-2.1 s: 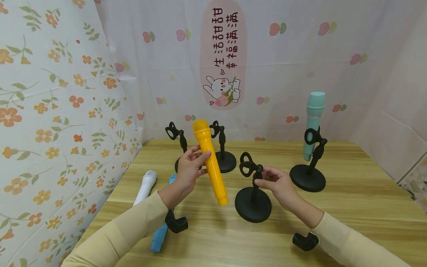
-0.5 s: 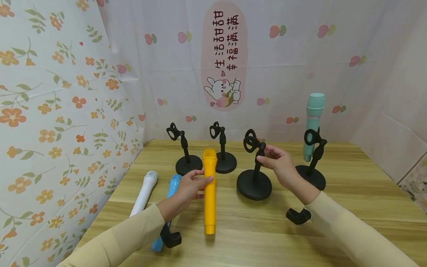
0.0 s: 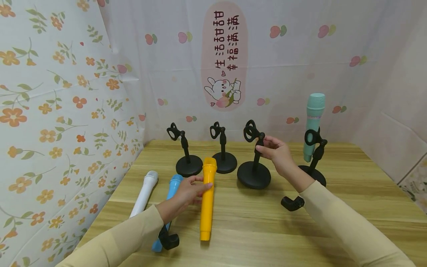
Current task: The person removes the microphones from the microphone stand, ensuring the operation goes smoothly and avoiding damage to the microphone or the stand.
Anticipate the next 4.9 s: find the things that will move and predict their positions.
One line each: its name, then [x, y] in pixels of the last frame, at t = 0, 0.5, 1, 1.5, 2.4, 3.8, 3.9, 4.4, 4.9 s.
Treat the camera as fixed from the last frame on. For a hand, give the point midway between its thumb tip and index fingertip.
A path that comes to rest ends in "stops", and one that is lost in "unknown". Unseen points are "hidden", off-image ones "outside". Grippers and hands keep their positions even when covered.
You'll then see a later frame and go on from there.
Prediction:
yellow microphone: [207, 199] [206, 204] [203, 209] [202, 211] [200, 213] stops
black microphone stand: [257, 157] [254, 150] [254, 147] [254, 146] [255, 147] stops
left hand: [211, 182] [209, 187] [208, 192] [207, 196] [205, 199] stops
right hand: [259, 142] [258, 135] [259, 132] [258, 132] [257, 133] stops

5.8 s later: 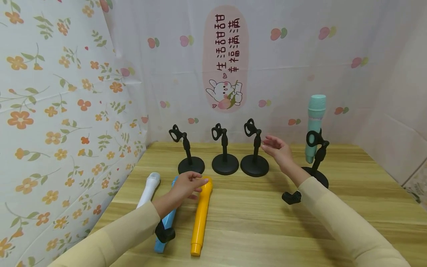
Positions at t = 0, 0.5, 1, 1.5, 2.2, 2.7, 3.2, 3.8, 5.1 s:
left hand: [207, 179] [226, 169] [241, 163] [260, 157] [281, 148] [295, 134] [309, 123] [315, 121] [314, 123]
right hand: [266, 141] [272, 147] [282, 151] [300, 156] [326, 155] [330, 152] [326, 148] [322, 147] [321, 148]

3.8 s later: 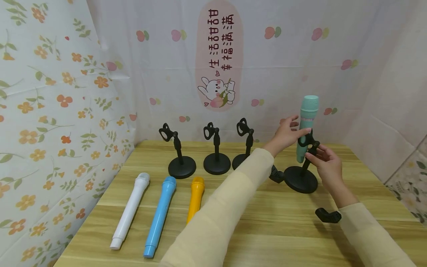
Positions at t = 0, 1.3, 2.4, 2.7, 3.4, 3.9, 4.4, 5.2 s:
black microphone stand: [308, 162] [306, 161] [302, 164] [298, 166] [289, 175] [280, 178] [272, 182] [267, 189]
mint green microphone: [306, 127] [304, 128] [298, 128] [293, 128] [281, 136] [273, 141] [265, 145] [260, 154]
left hand: [307, 121] [306, 124] [300, 124] [294, 125] [283, 132] [274, 137] [266, 141] [261, 151]
right hand: [313, 148] [312, 149] [308, 150] [303, 151] [292, 159] [284, 164] [276, 168] [272, 178]

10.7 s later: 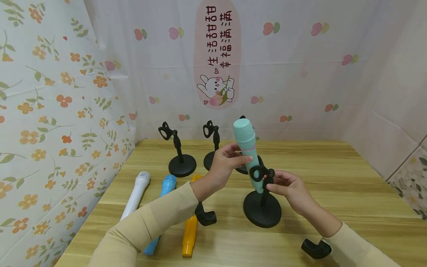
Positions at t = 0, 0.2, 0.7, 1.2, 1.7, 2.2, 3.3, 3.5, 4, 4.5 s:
black microphone stand: [266, 191] [265, 192] [265, 192] [265, 191] [266, 191] [267, 191] [269, 185] [272, 182] [279, 170] [283, 161]
mint green microphone: [251, 156] [250, 156] [249, 157] [245, 158] [237, 162] [237, 167] [234, 182] [233, 185] [233, 196] [233, 202]
left hand: [253, 152] [252, 152] [251, 152] [246, 154] [237, 154] [238, 156] [237, 166] [236, 169] [237, 179] [238, 185]
right hand: [268, 182] [269, 182] [268, 182] [269, 182] [269, 182] [270, 181] [274, 175] [277, 170] [285, 157] [289, 146]

